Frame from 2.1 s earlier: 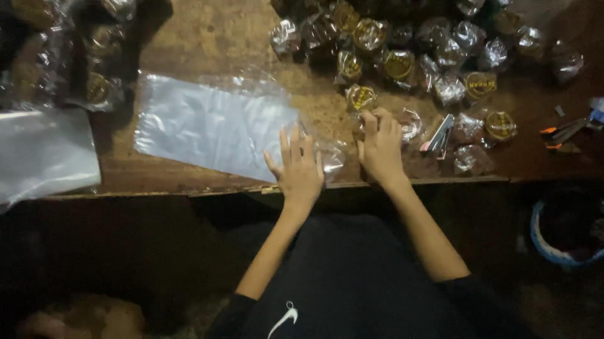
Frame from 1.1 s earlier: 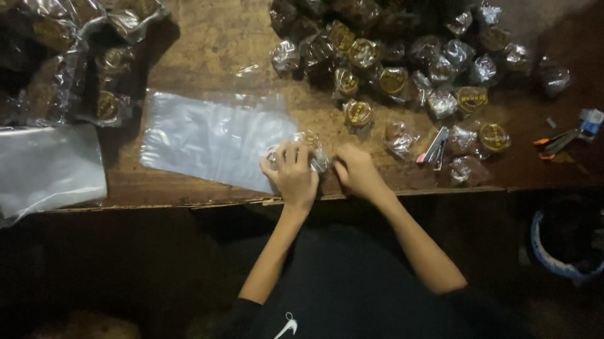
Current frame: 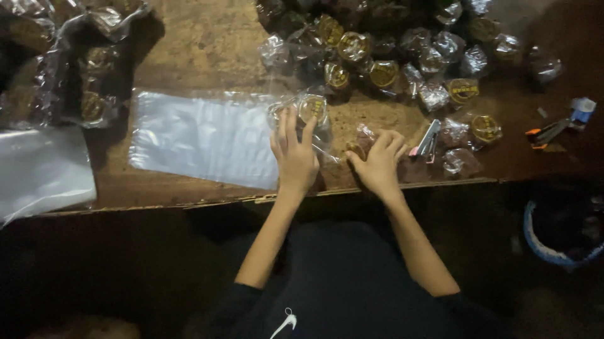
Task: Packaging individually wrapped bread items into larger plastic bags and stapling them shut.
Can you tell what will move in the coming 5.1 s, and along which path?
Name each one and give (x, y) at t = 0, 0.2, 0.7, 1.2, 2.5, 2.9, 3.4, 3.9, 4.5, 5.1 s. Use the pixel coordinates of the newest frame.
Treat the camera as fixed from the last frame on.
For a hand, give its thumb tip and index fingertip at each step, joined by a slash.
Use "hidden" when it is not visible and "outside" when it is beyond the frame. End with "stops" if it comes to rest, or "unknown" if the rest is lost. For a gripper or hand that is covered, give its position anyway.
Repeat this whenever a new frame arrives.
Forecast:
clear plastic bag: (304, 118) (305, 128) (300, 127) (296, 125) (335, 152) (326, 141) (327, 146) (297, 116) (302, 123) (300, 124)
wrapped bread with gold label: (313, 108) (315, 110) (306, 106) (295, 96) (312, 109) (305, 111) (305, 105) (283, 76) stops
wrapped bread with gold label: (283, 115) (289, 122) (289, 125) (271, 118) hidden (281, 138) (278, 129) (263, 96) stops
wrapped bread with gold label: (357, 151) (356, 161) (317, 145) (301, 122) (330, 140) (321, 132) (308, 121) (295, 110) stops
wrapped bread with gold label: (383, 73) (383, 73) (383, 73) (383, 73) (383, 73) (383, 73) (381, 95) (320, 166) hidden hidden
left hand: (306, 147)/(314, 119) (300, 166)/(287, 148) (304, 165)/(298, 152) (301, 172)/(301, 177) (329, 140)/(318, 111) (330, 152)/(318, 118) (318, 160)/(316, 113) (330, 174)/(316, 150) (331, 173)/(326, 160) (332, 182)/(334, 175)
right hand: (346, 157)/(377, 131) (356, 182)/(369, 147) (312, 142)/(326, 130) (289, 151)/(281, 120) (327, 167)/(332, 132) (351, 134)/(351, 126) (367, 102)/(387, 99) (377, 82)/(414, 70) (380, 138)/(401, 113) (299, 143)/(320, 125)

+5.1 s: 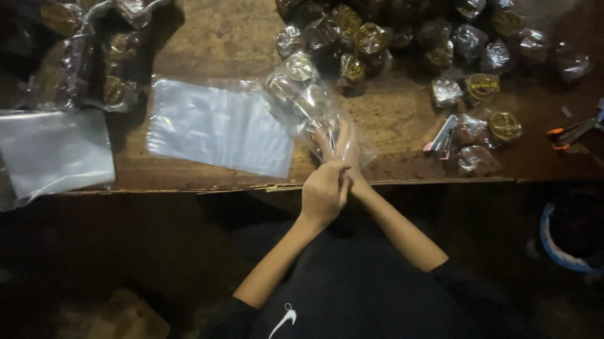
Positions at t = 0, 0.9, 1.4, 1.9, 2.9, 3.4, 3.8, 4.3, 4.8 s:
clear plastic bag: (316, 113) (314, 133) (316, 135) (316, 137) (317, 135) (324, 141) (325, 137) (324, 139) (319, 122)
wrapped bread with gold label: (299, 67) (285, 91) stops
wrapped bread with gold label: (279, 85) (273, 115) (269, 116) (268, 115) hidden hidden hidden hidden (275, 117)
wrapped bread with gold label: (310, 99) (310, 110) (306, 113) (300, 114) (302, 113) (301, 115) (299, 116) (300, 115) (305, 115)
wrapped bread with gold label: (371, 39) (371, 39) (371, 39) (371, 39) (371, 39) (368, 38) (301, 11) (279, 54) (398, 128)
wrapped brown bread: (290, 41) (290, 41) (290, 41) (290, 41) (290, 41) (290, 41) (290, 41) (294, 76) (405, 118)
left hand: (345, 173)/(348, 165) (360, 200)/(351, 204) (315, 139)/(314, 119) (317, 141)/(310, 110) (316, 141)/(309, 110) (316, 144)/(307, 109) (316, 142)/(307, 108) (317, 143)/(308, 109) (374, 190)/(345, 132)
right hand: (314, 132)/(336, 116) (323, 154)/(319, 134) (333, 154)/(318, 120) (330, 160)/(315, 116) (324, 170)/(320, 149) (361, 50)/(382, 22) (298, 26)/(305, 18) (275, 65)/(288, 38) (392, 134)/(408, 104)

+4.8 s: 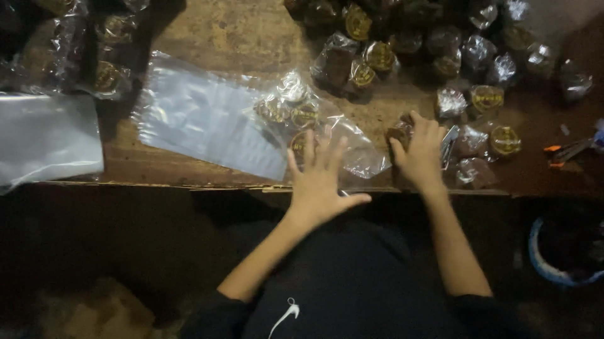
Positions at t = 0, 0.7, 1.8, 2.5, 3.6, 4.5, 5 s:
clear plastic bag: (321, 127) (321, 128) (318, 130) (327, 137) (356, 141) (358, 162) (360, 162)
wrapped bread with gold label: (273, 110) (273, 110) (273, 110) (274, 123) hidden hidden hidden
wrapped bread with gold label: (303, 146) (317, 147) (319, 150) hidden hidden hidden hidden
wrapped bread with gold label: (398, 137) (355, 146) (333, 125) (332, 123) hidden hidden hidden
left hand: (372, 199)/(346, 139) (377, 162)/(383, 140) (384, 174)/(394, 154) (325, 150)/(341, 128) (353, 106)/(350, 98) (361, 159)/(354, 151) (355, 157)/(363, 131)
right hand: (392, 142)/(411, 113) (360, 144)/(361, 137) (338, 137)/(349, 121) (335, 160)/(344, 130) (369, 149)/(393, 116) (379, 165)/(402, 112) (364, 147)/(364, 148)

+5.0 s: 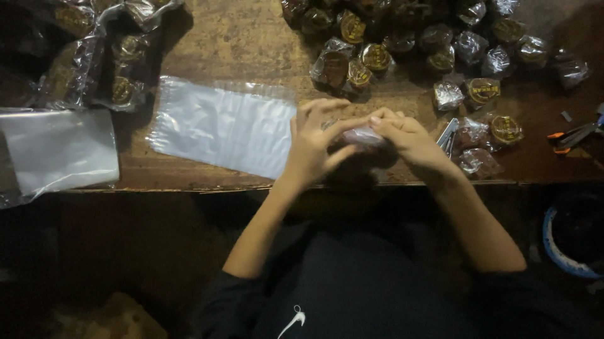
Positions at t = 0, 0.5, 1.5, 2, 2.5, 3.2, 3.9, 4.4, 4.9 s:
clear plastic bag: (361, 151) (369, 147) (340, 142) (340, 150) (346, 156) (347, 157) hidden hidden hidden
small pink and metal stapler: (447, 137) (447, 137) (433, 130) (318, 71) (318, 84) (329, 94) (431, 149) (441, 137) (430, 151)
left hand: (356, 148)/(362, 121) (368, 126)/(357, 135) (322, 109)/(321, 118) (316, 117)/(305, 108) (318, 117)/(304, 118) (322, 115)/(320, 113) (175, 41)/(175, 43) (302, 143)/(295, 142) (286, 130)/(286, 142)
right hand: (363, 134)/(364, 136) (368, 141)/(370, 122) (427, 141)/(439, 136) (303, 71)/(317, 92) (316, 79)/(327, 103) (342, 61)/(331, 99) (441, 126)/(436, 150) (434, 128)/(437, 147) (305, 62)/(321, 30)

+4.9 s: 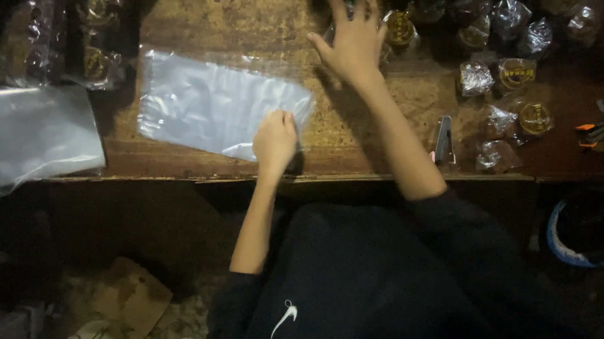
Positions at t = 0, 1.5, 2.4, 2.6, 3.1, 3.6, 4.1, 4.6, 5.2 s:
clear plastic bag: (241, 105) (305, 90) (346, 110) (352, 126) (337, 118) (336, 112) (330, 119) (333, 115) (343, 103)
wrapped brown bread: hidden (371, 134) (358, 134) hidden hidden hidden hidden hidden hidden
wrapped bread with gold label: (399, 28) (399, 28) (399, 28) (399, 28) (417, 125) (432, 95) (380, 183) (359, 131) (350, 108)
shiny wrapped brown bread: (477, 78) (477, 78) (477, 78) (477, 78) (477, 78) (451, 80) (377, 165) hidden hidden
left hand: (288, 115)/(287, 127) (328, 153)/(318, 140) (361, 155)/(365, 148) (357, 170)/(366, 125) (358, 153)/(352, 126) (365, 146)/(351, 118) (370, 135)/(359, 108) (384, 162)/(387, 119) (351, 128)/(352, 117)
right hand: (310, 33)/outside (364, 155)/(373, 110) (354, 153)/(360, 120) (356, 144)/(351, 130) (409, 126)/(432, 117) (418, 89)/(456, 66) (386, 176)/(369, 156) (386, 146)/(384, 122) (383, 158)/(383, 151)

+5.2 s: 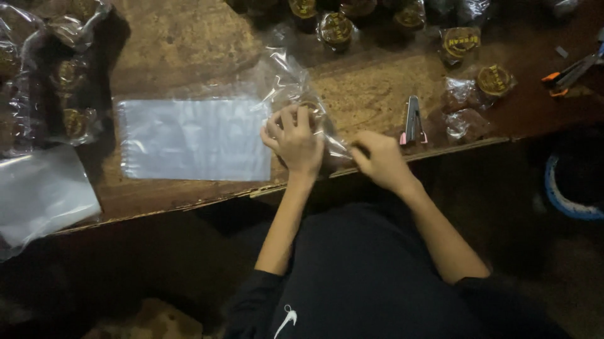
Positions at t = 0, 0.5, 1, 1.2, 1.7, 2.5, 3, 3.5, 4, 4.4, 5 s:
clear plastic bag: (297, 108) (298, 114) (298, 122) (299, 118) (305, 120) (303, 119) (295, 117) (300, 112) (298, 117) (303, 119) (292, 106)
wrapped bread with gold label: (307, 111) (307, 110) (308, 113) (307, 115) (310, 115) (311, 111) (307, 107) (306, 102) (307, 104) (309, 106) (301, 84)
wrapped bread with gold label: (494, 81) (494, 81) (494, 81) (494, 81) (494, 81) (494, 81) (494, 81) (494, 81) (494, 82) (439, 132) (345, 169)
wrapped brown bread: (467, 125) (467, 125) (467, 125) (467, 125) (467, 125) (467, 125) (467, 125) (467, 125) (467, 125) (451, 125) (355, 180)
left hand: (312, 130)/(308, 119) (303, 103)/(295, 89) (305, 105)/(295, 94) (304, 110)/(289, 98) (306, 109)/(290, 104) (320, 114)/(297, 104) (310, 111)/(299, 89) (311, 113)/(308, 89) (349, 153)/(330, 110) (333, 143)/(324, 111) (309, 146)/(296, 129)
right hand: (349, 151)/(348, 145) (299, 141)/(308, 129) (328, 156)/(332, 149) (326, 157)/(322, 151) (322, 147)/(332, 142) (317, 130)/(321, 122) (300, 145)/(312, 126) (325, 166)/(308, 126) (481, 85)/(514, 77) (434, 142)/(458, 112) (344, 174)/(326, 153)

